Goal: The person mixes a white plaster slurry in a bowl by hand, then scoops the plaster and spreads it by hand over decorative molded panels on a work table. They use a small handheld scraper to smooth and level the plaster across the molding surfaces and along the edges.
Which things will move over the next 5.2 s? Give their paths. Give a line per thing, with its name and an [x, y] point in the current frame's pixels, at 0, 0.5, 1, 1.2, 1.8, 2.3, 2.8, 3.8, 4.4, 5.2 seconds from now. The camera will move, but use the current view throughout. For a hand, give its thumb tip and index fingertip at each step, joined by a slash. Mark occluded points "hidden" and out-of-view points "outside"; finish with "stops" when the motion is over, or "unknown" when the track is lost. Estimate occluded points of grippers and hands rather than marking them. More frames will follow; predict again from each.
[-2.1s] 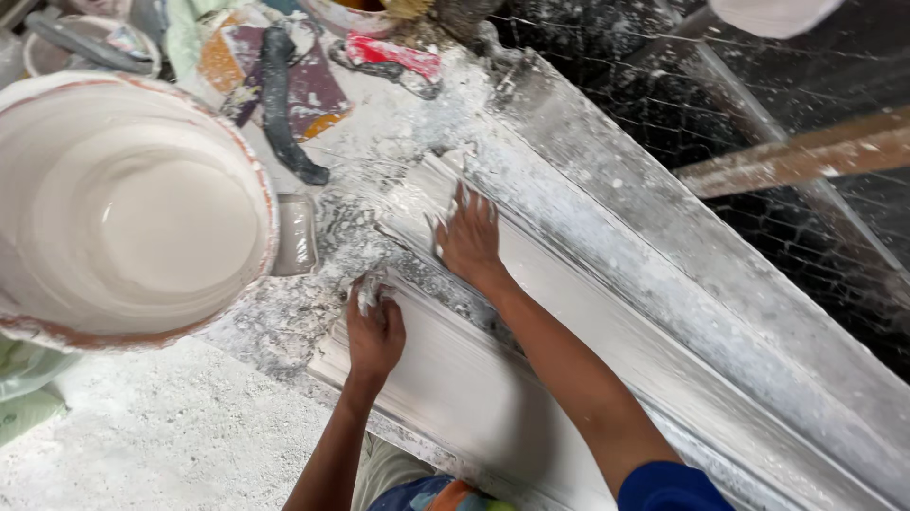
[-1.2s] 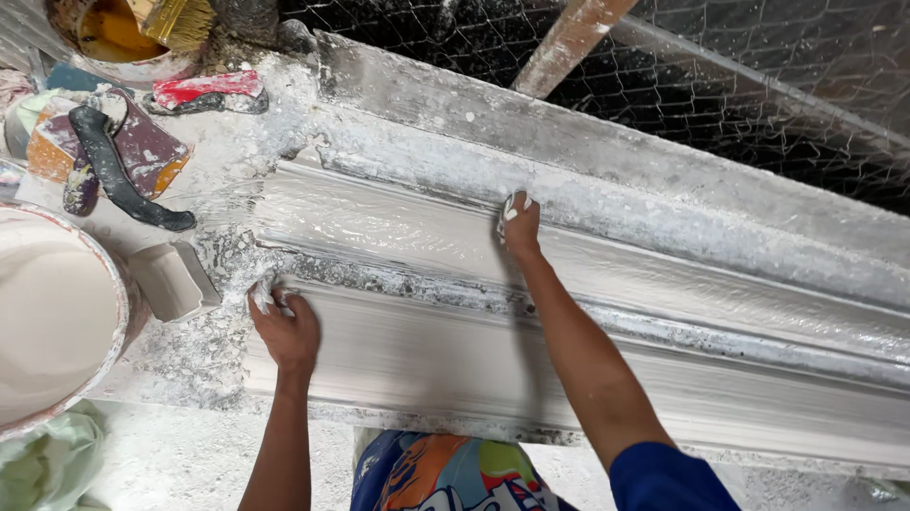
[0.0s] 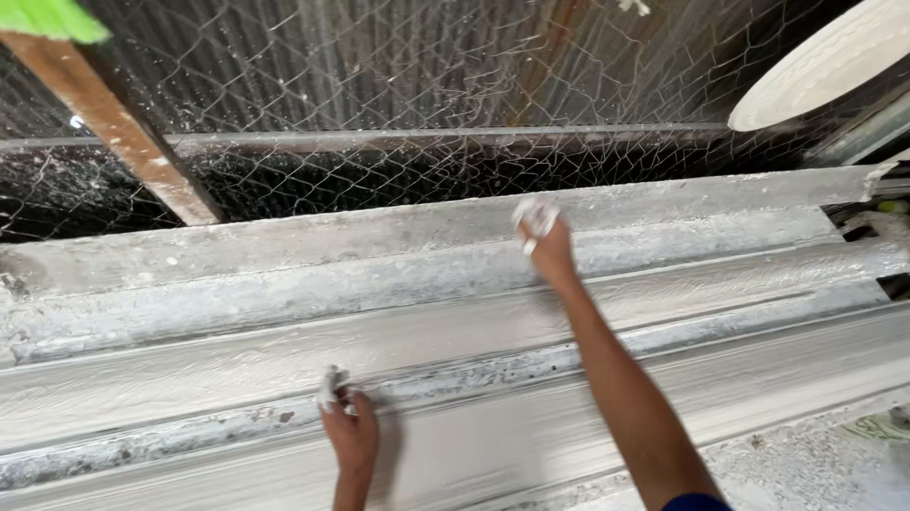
small string loop: hidden hidden hidden hidden [398, 383] [246, 431] [5, 447] outside outside [2, 428]
left hand: [356, 394]/[331, 371] [432, 358]/[414, 339] [449, 360]/[432, 340] [447, 357]/[430, 338] [404, 405]/[374, 378] [228, 446]/[233, 446] outside outside outside outside
right hand: [515, 225]/[522, 214] [617, 9]/outside outside outside [408, 373]/[407, 367] [272, 428]/[267, 423] [53, 452]/[39, 440] [5, 461]/outside outside/[12, 423] [33, 391]/[64, 380]

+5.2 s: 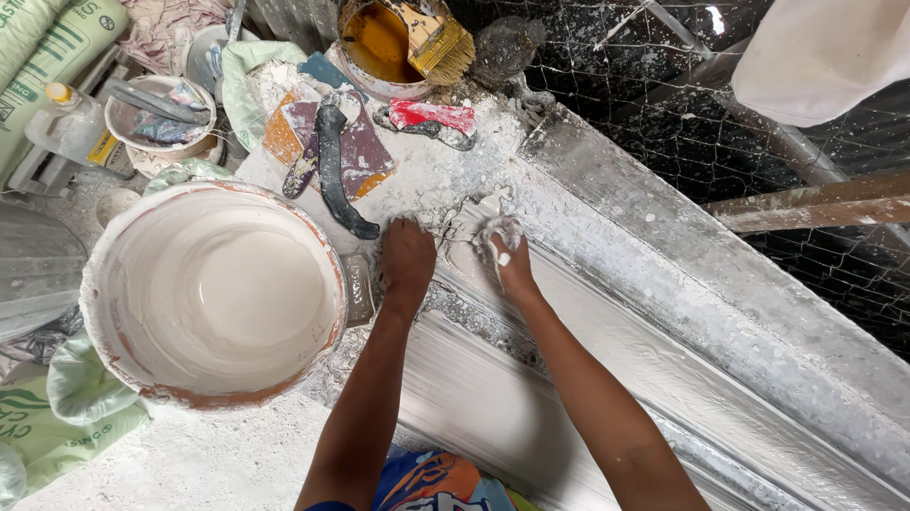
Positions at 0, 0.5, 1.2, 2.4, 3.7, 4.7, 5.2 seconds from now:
left hand: [430, 223]/[415, 222] [443, 273]/[434, 267] [457, 266]/[446, 254] [478, 273]/[459, 280] [489, 289]/[468, 293] [447, 282]/[430, 269] [466, 268]/[446, 265]
right hand: [484, 223]/[488, 217] [465, 244]/[481, 242] [463, 248]/[487, 236] [547, 216]/[549, 207] [505, 319]/[514, 280] [461, 276]/[467, 243] [523, 319]/[536, 279]

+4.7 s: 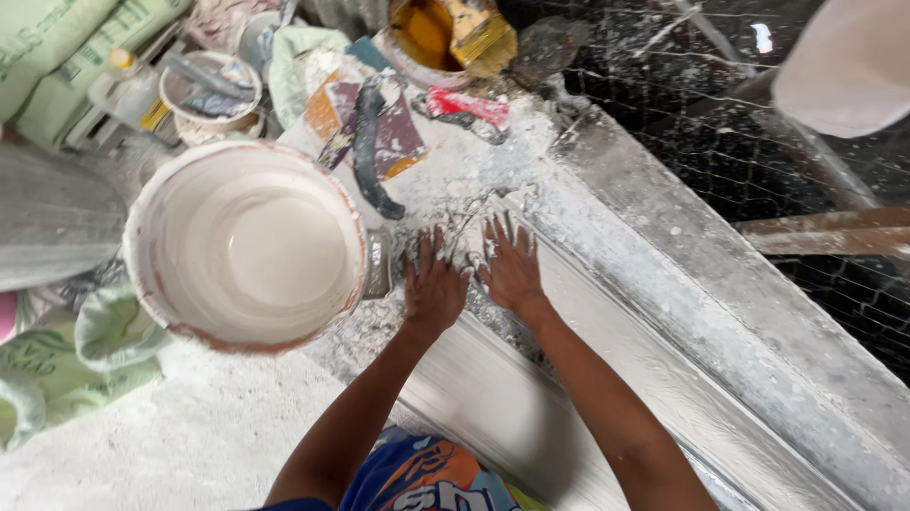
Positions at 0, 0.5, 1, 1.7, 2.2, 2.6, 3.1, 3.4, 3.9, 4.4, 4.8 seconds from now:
orange plaster-coated bucket: [246, 246] [246, 246] [246, 246] [246, 246] [246, 246] [246, 246] [263, 246] [282, 243] [299, 243] stops
left hand: [466, 273]/[450, 259] [486, 262]/[467, 257] [497, 251]/[475, 250] [564, 299]/[552, 272] [421, 318]/[410, 312] [202, 326]/[196, 309] [192, 196]/[185, 187] [212, 200]/[216, 209] [227, 213]/[226, 214] [225, 219]/[226, 222] [227, 220]/[231, 232]
right hand: [480, 270]/[490, 239] [537, 321]/[555, 283] [561, 325]/[584, 293] [594, 332]/[615, 309] [580, 318]/[586, 303] [490, 274]/[502, 241] [302, 245]/[327, 202] [347, 271]/[352, 252] [350, 266]/[359, 268] [344, 272]/[352, 272] [328, 232]/[335, 232]

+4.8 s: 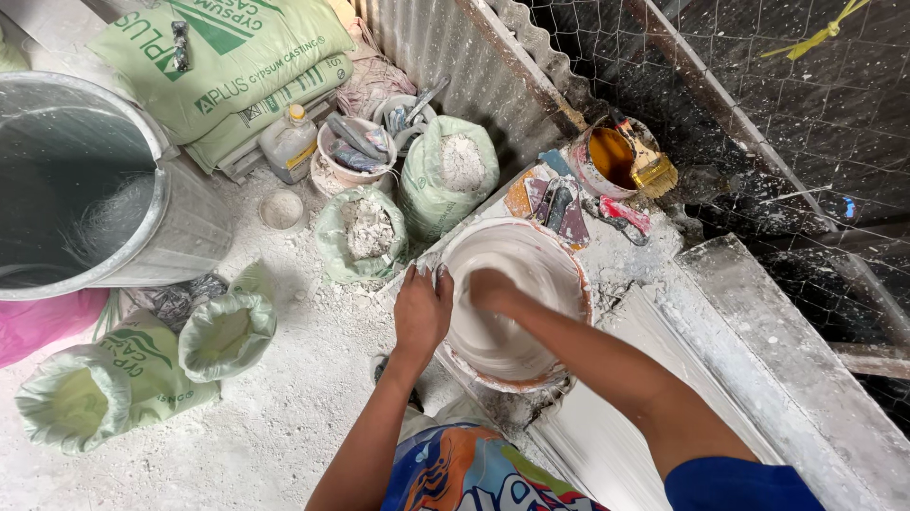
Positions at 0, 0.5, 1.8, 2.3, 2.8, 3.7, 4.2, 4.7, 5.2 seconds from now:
right hand: [475, 290]/[476, 291] [493, 296]/[501, 290] [499, 312]/[497, 306] [478, 327]/[483, 314] [482, 330]/[478, 326] [486, 337]/[488, 323] [496, 332]/[496, 313] [499, 319]/[505, 307] [482, 318]/[461, 305]

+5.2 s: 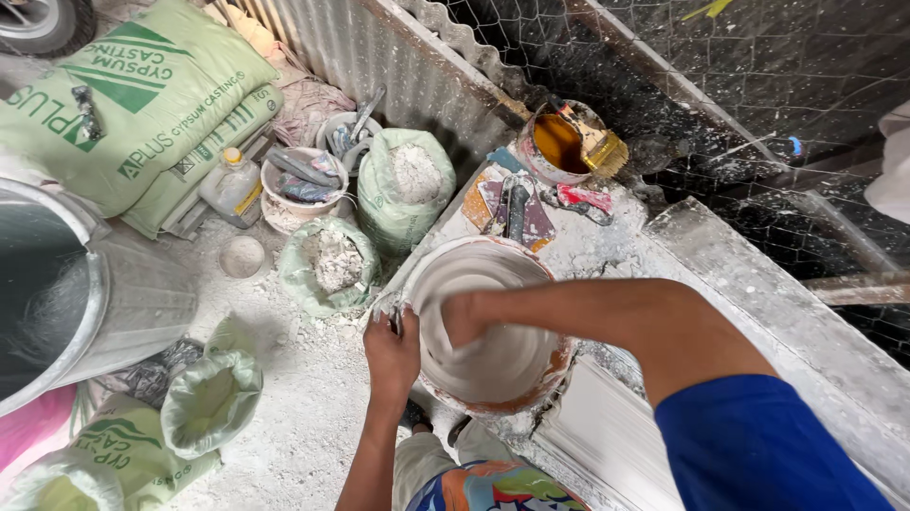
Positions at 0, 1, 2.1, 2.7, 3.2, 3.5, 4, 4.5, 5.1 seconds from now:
orange plaster-coated bucket: [486, 324] [478, 321] [466, 322] [444, 305] [614, 263] [629, 241] [593, 240] stops
left hand: [409, 309]/[411, 320] [401, 306]/[400, 312] [394, 314]/[378, 312] [383, 295]/[369, 296] [574, 234]/[574, 217] [599, 217]/[593, 211] [587, 218]/[585, 208] [569, 222]/[567, 220] [572, 225]/[571, 221]
right hand: [462, 332]/[439, 324] [457, 284]/[453, 269] [487, 308]/[487, 306] [511, 282]/[515, 278] [682, 253]/[680, 264] [679, 254]/[676, 264] [625, 249]/[623, 255] stops

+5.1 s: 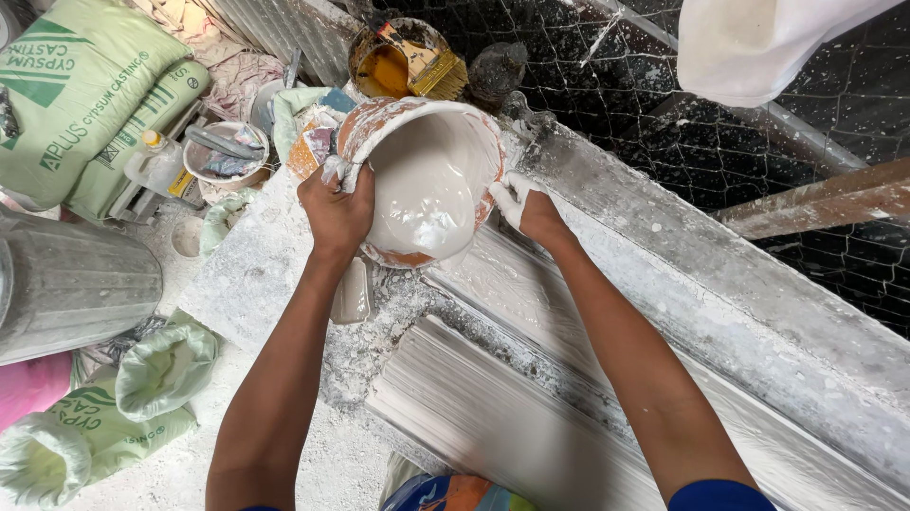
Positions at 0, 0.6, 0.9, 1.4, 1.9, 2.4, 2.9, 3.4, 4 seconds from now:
orange plaster-coated bucket: [421, 182] [468, 192] [518, 218] [647, 294] [828, 401] outside outside outside outside
left hand: [364, 164]/[363, 159] [425, 186]/[424, 182] [487, 221]/[486, 217] [642, 306]/[633, 310] [857, 437]/[845, 442] outside outside outside outside
right hand: [491, 189]/[501, 197] [532, 206]/[537, 218] [576, 236]/[577, 245] [687, 301]/[682, 308] [849, 394]/[837, 394] outside outside outside outside

